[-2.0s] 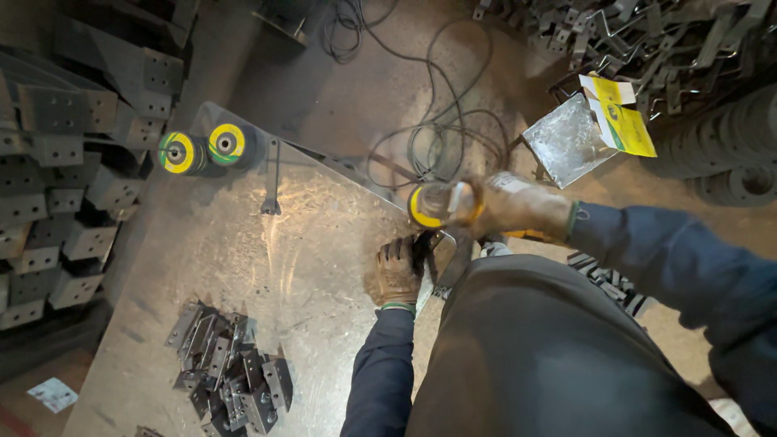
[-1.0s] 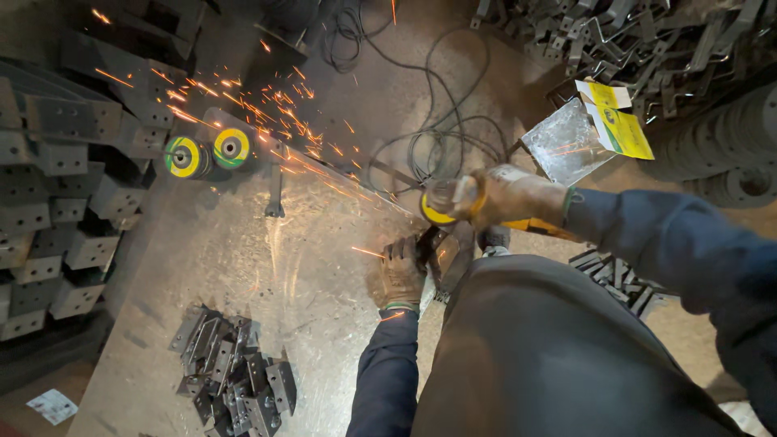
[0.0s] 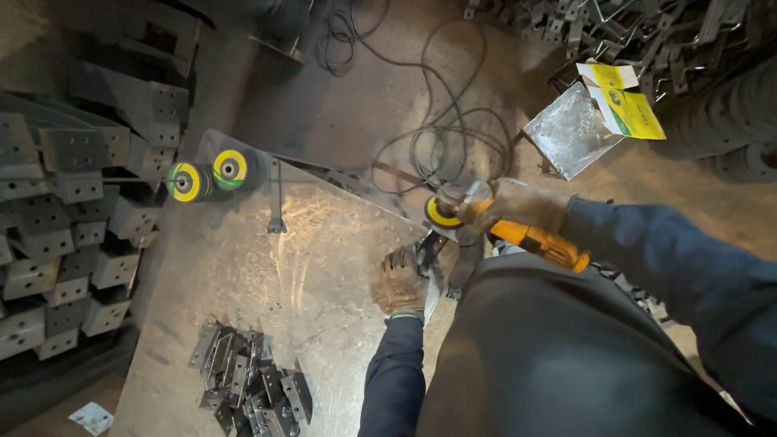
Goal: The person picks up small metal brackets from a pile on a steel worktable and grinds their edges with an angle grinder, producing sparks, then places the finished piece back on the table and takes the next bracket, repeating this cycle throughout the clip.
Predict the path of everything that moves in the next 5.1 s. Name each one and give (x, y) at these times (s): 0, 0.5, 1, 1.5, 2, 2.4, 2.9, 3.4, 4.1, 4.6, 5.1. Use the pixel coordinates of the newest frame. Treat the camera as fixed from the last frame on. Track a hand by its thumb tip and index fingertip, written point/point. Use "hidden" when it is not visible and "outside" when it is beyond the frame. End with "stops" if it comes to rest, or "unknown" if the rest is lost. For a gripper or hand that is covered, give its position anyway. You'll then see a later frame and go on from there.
yellow angle grinder: (500, 223) (498, 228) (500, 228) (527, 208) (519, 210) (519, 213) (502, 222) (502, 216) (494, 217) (509, 207) (507, 212)
small steel angle bracket with holes: (427, 250) (425, 253) (418, 254) (409, 243) (411, 236) (420, 234) (427, 243) stops
left hand: (420, 260)/(411, 245) (419, 262)/(411, 248) (413, 258)/(401, 250) (399, 252)/(386, 235) (427, 261)/(401, 241) (421, 260)/(412, 235) (430, 262)/(420, 239) (433, 267)/(422, 245) (437, 266)/(425, 247) (432, 252)/(420, 230) (431, 259)/(419, 237)
right hand: (477, 227)/(480, 218) (472, 235)/(465, 223) (482, 226)/(470, 231) (501, 212)/(487, 189) (496, 217)/(472, 184) (496, 233)/(489, 193) (490, 248)/(479, 201) (484, 239)/(474, 189) (482, 245)/(468, 193) (492, 234)/(480, 184) (482, 233)/(470, 193)

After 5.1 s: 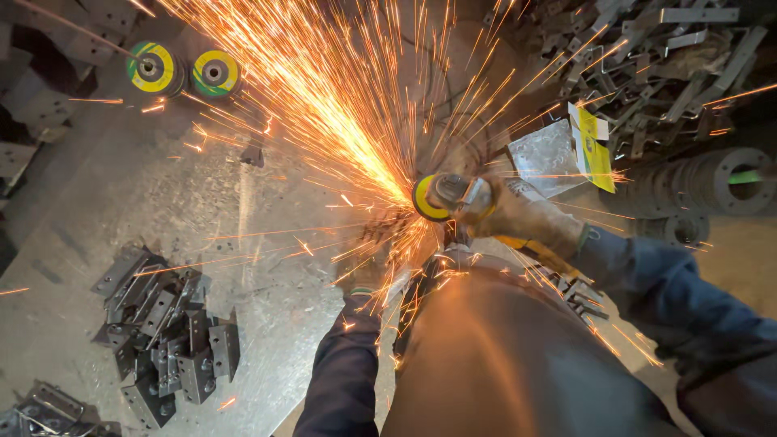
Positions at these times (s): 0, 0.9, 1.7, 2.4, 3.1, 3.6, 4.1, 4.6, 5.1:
right hand: (464, 230)/(460, 190) (471, 229)/(467, 197) (469, 230)/(476, 175) (467, 229)/(467, 187) (468, 233)/(455, 208) (463, 224)/(446, 206) (461, 232)/(440, 206) (467, 236)/(449, 210) (468, 237)/(453, 218)

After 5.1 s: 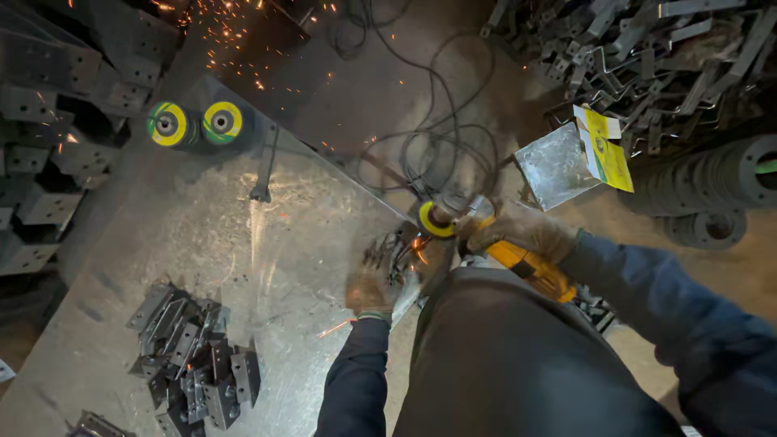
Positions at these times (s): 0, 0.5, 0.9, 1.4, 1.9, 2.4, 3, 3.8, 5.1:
yellow angle grinder: (495, 238) (484, 244) (477, 246) (471, 247) (465, 246) (473, 245) (473, 247) (462, 238) (459, 236)
small steel angle bracket with holes: (403, 245) (396, 250) stops
left hand: (404, 263)/(394, 238) (401, 269)/(393, 240) (386, 274)/(389, 246) (384, 278)/(380, 246) (381, 272)/(380, 247) (394, 273)/(395, 249) (389, 276)/(390, 250) (393, 264)/(391, 246) (395, 258)/(392, 241)
right hand: (474, 249)/(459, 232) (469, 246)/(462, 240) (459, 250)/(453, 238) (461, 251)/(451, 247) (442, 248)/(435, 247) (454, 251)/(445, 238) (449, 249)/(444, 247) (453, 261)/(438, 205) (446, 256)/(437, 209)

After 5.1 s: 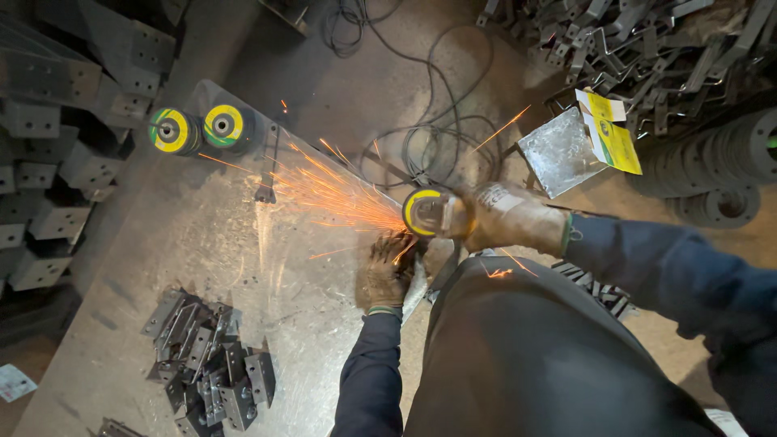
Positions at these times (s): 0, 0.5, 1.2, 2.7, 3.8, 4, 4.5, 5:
yellow angle grinder: (483, 223) (498, 220) (496, 234) (490, 228) (491, 234) (492, 233) (520, 215) (537, 214)
left hand: (411, 252)/(407, 234) (404, 263)/(402, 235) (408, 259)/(396, 235) (408, 259)/(403, 236) (408, 257)/(402, 237) (407, 261)/(402, 235) (407, 254)/(378, 226) (419, 252)/(381, 231)
right hand: (471, 246)/(457, 195) (470, 233)/(455, 210) (474, 237)/(461, 229) (469, 246)/(461, 201) (468, 238)/(458, 235) (466, 239)/(461, 229) (498, 213)/(485, 209) (512, 213)/(505, 188)

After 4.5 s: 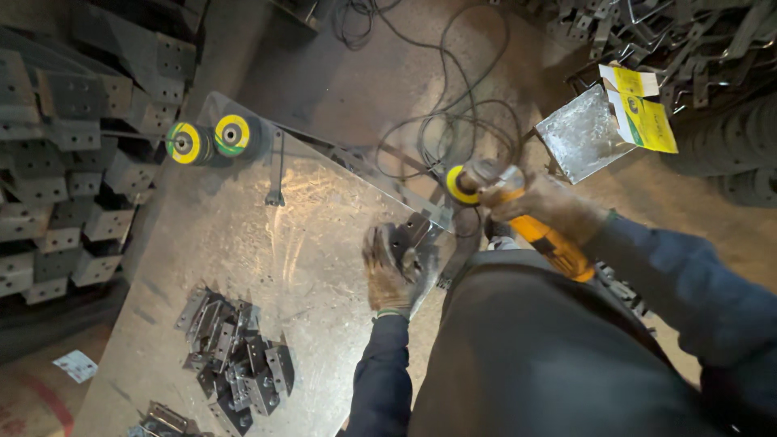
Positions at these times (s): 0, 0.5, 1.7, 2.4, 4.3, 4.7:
yellow angle grinder: (522, 215) (538, 214) (482, 218) (488, 210) hidden (455, 176)
small steel angle bracket with holes: (412, 234) (414, 235) (426, 229) (426, 229) hidden hidden
left hand: (416, 252)/(388, 227) (430, 249)/(392, 230) (530, 278)/(526, 248) (520, 277)/(513, 231) unknown
right hand: (500, 213)/(488, 209) (513, 214)/(506, 189) (455, 233)/(452, 193) (494, 252)/(502, 206) unknown

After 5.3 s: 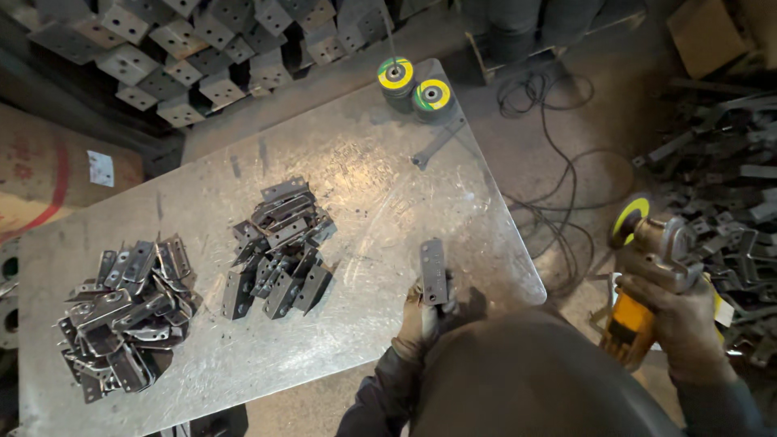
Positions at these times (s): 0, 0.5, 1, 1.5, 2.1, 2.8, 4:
yellow angle grinder: (643, 286) (647, 287) (634, 286) (612, 285) (624, 296) (634, 320) (624, 326)
small steel angle bracket with holes: (433, 271) (435, 282) (424, 300) (404, 286) (381, 204) stops
small steel angle bracket with holes: (313, 288) (313, 288) (313, 288) (313, 288) (322, 287) (448, 288) (510, 285)
left hand: (437, 280)/(449, 276) (438, 287)/(449, 284) (434, 308)/(446, 306) (400, 296)/(402, 292) (331, 293)/(308, 287) (436, 297)/(431, 279) (498, 301)/(512, 271)
right hand: (629, 284)/(642, 239) (633, 282)/(648, 244) (619, 284)/(625, 238) (594, 285)/(598, 236) (608, 303)/(618, 253) (613, 321)/(624, 268) (589, 320)/(589, 290)

